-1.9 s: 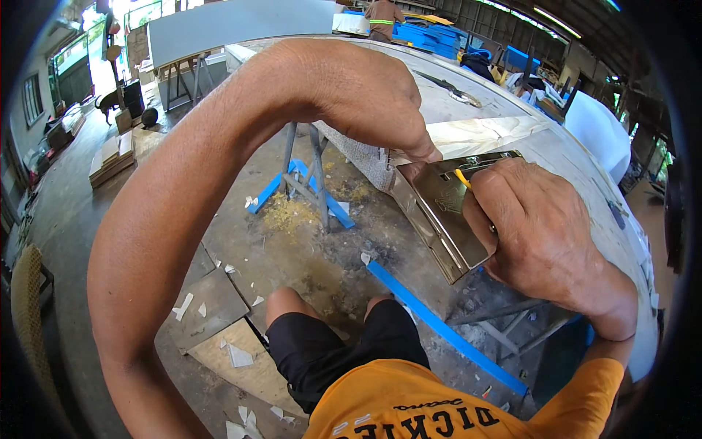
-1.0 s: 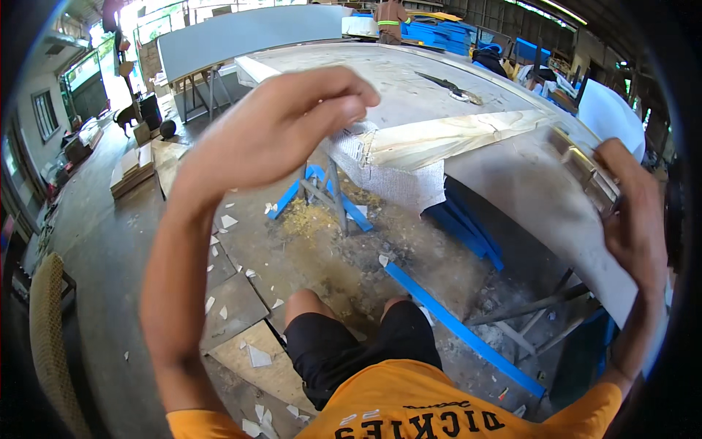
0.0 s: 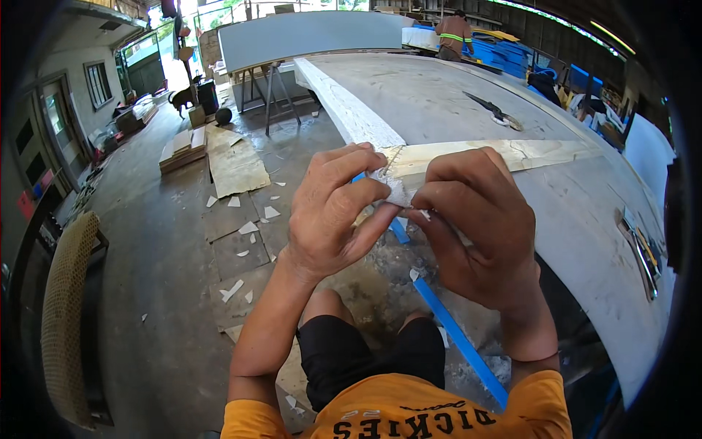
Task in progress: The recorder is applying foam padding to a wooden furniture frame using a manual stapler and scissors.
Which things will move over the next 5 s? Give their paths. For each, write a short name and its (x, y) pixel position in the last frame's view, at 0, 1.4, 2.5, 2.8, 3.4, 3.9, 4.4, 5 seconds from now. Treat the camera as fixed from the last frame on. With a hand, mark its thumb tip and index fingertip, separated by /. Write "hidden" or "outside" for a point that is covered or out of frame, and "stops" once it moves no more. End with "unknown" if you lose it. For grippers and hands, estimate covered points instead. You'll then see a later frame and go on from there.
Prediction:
narrow white padding strip: (404, 195) (401, 178) (407, 175) (396, 178) (422, 167) (418, 163) (416, 169) (414, 221)
left hand: (391, 201)/(389, 190) (399, 200)/(387, 183) (397, 194)/(376, 182) (399, 193)/(382, 179) (388, 174)/(382, 168) (393, 156)/(388, 162) (387, 162)/(383, 167) (381, 231)/(380, 223)
right hand: (420, 220)/(420, 208) (411, 167)/(397, 164) (416, 194)/(420, 178) (409, 196)/(414, 187) (426, 188)/(423, 161) (422, 182)/(423, 152) (440, 182)/(437, 159) (435, 221)/(427, 175)

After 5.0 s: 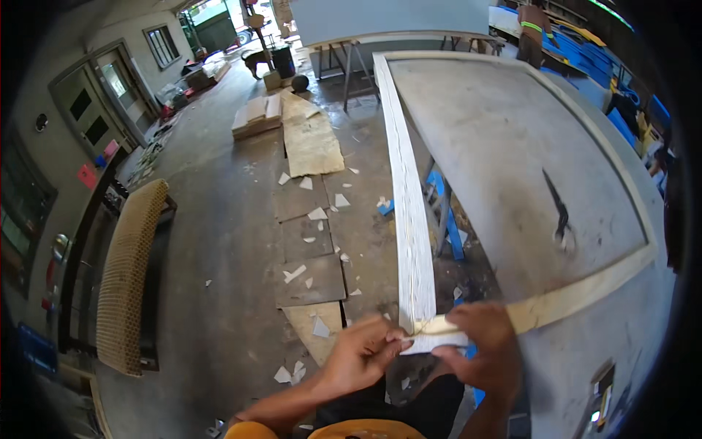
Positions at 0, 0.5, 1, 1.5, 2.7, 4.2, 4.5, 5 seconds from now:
metal staple gun with yellow trim: (599, 399) (599, 399) (589, 396) (442, 415) (425, 395) (458, 374) (460, 368) (480, 402)
narrow white padding strip: (430, 342) (390, 326) (419, 339) (419, 349) (419, 355) (446, 342) (442, 346) (431, 341)
left hand: (403, 348)/(404, 345) (372, 338)/(373, 335) (390, 326)/(381, 317) (404, 339)/(397, 331) (400, 334)/(394, 335) (449, 335)/(446, 323) (446, 335)/(442, 326) (445, 316)/(451, 299)
right hand: (440, 354)/(450, 323) (536, 396)/(541, 383) (581, 408)/(588, 400) (444, 434)/outside (412, 424)/(427, 429) (441, 394)/(445, 408) (448, 382)/(455, 397) (461, 423)/(465, 429)

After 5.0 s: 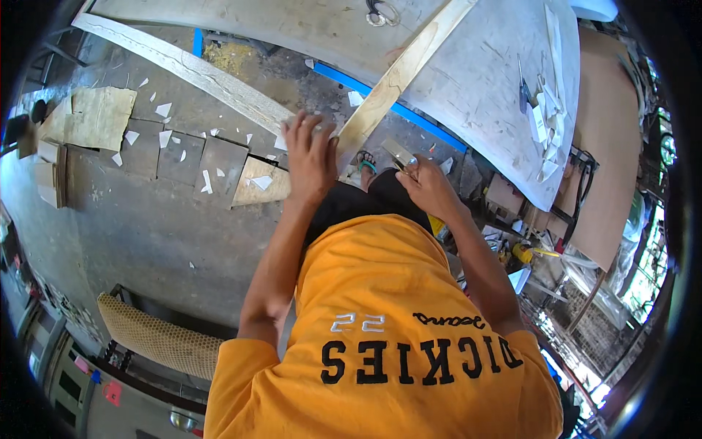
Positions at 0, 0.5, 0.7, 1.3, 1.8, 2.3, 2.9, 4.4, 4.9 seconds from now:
metal staple gun with yellow trim: (401, 157) (384, 161) (383, 160) (369, 151) (376, 160) (367, 158) (358, 168) (506, 105) (506, 105)
rectangular wooden frame: (410, 64) (410, 64) (410, 64) (410, 64) (410, 64) (410, 64) (410, 64) outside (646, 119)
left hand: (337, 140)/(331, 130) (356, 159)/(325, 155) (354, 155)/(325, 155) (344, 150)/(327, 152) (341, 149)/(328, 153) (318, 143)/(326, 152) (303, 149)/(325, 153) unknown
right hand: (403, 175)/(409, 174) (392, 181)/(400, 182) (389, 177)/(397, 176) (377, 167)/(389, 164) (383, 179)/(390, 174) (372, 173)/(381, 169) (364, 184)/(374, 182) outside unknown

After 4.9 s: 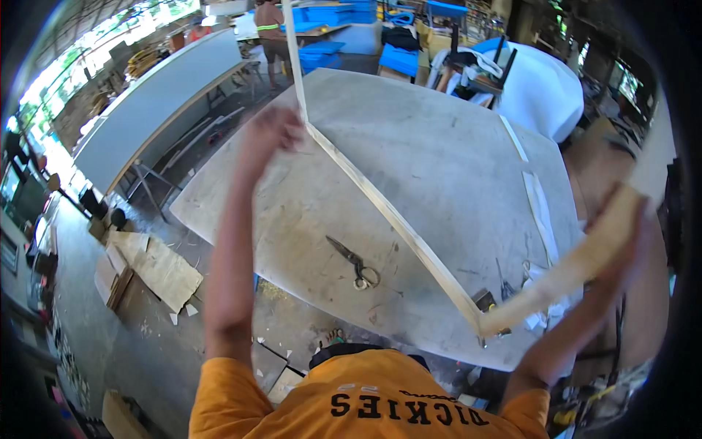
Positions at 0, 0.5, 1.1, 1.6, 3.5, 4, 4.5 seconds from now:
rectangular wooden frame: (570, 269) (578, 356) (480, 235) (457, 227) stops
long wide white padding strip: (547, 297) (547, 297) (547, 297) (547, 297) hidden hidden (516, 300)
left hand: (287, 119)/(294, 122) (352, 207)/(354, 212) (261, 246)/(262, 257) (261, 243)/(262, 257) (442, 327)/(438, 327) (494, 329)/(492, 291) (463, 338)/(463, 325)
right hand: (632, 197)/(609, 187) (645, 314)/(627, 310) (490, 202)/(487, 215) (443, 273)/(460, 273) unknown

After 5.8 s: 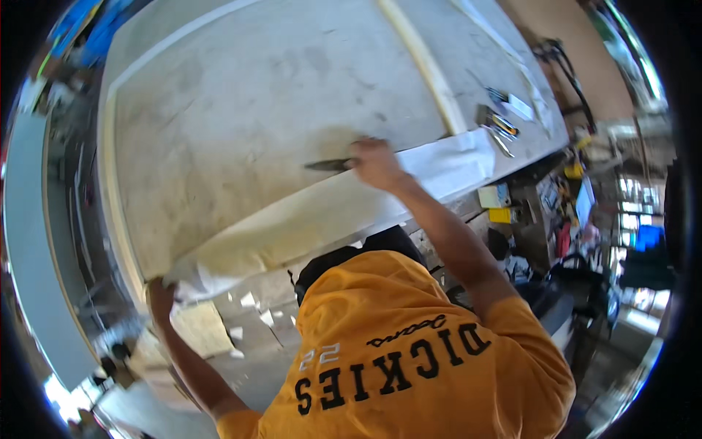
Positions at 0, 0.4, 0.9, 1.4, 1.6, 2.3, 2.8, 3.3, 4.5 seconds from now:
large metal scissors: (342, 165) (338, 146) (465, 53) (455, 65) stops
long wide white padding strip: (329, 214) (329, 209) (325, 221) (276, 245) (274, 249) (280, 229) (278, 232) (294, 212) (270, 249)
left hand: (173, 287)/(167, 282) (170, 290)/(165, 288) (170, 313)/(165, 314) (151, 329)/(149, 324) (143, 329)/(142, 325) (154, 289)/(152, 284) (149, 286)/(150, 281) (199, 404)/(199, 415) (145, 327)/(142, 314)
right hand: (360, 161)/(357, 154) (347, 148)/(350, 142) (465, 62)/(464, 63) (469, 147)/(478, 142) (488, 150)/(496, 148) (487, 150)/(494, 150) (477, 152)/(485, 148) (475, 180)/(481, 171) (481, 181)/(484, 174)

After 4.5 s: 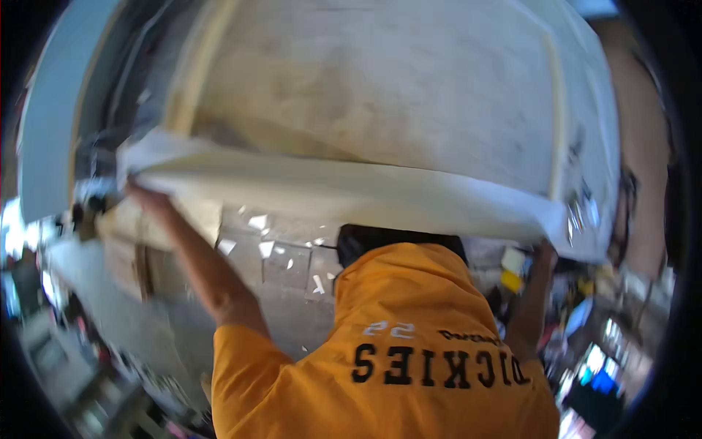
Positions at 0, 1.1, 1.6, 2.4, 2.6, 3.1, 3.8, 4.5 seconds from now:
rectangular wooden frame: (559, 121) (559, 121) (559, 121) (559, 121) (559, 121) (559, 121) (559, 121) (573, 125)
long wide white padding strip: (356, 192) (473, 207) (482, 208) (482, 207) (506, 215) (480, 204) (474, 207) (444, 223)
left hand: (148, 198)/(153, 183) (368, 202)/(362, 208) (368, 196)/(369, 217) (408, 206)/(405, 216) (391, 200)/(386, 201) (394, 209)/(389, 209) (396, 231)/(393, 235) (517, 251)/(525, 224)
right hand: (535, 243)/(540, 239) (542, 227)/(544, 236) (561, 222)/(557, 220) (580, 219)/(580, 213) (579, 217)/(581, 209) (541, 233)/(542, 227) (555, 214)/(558, 202) (551, 183)/(545, 177)

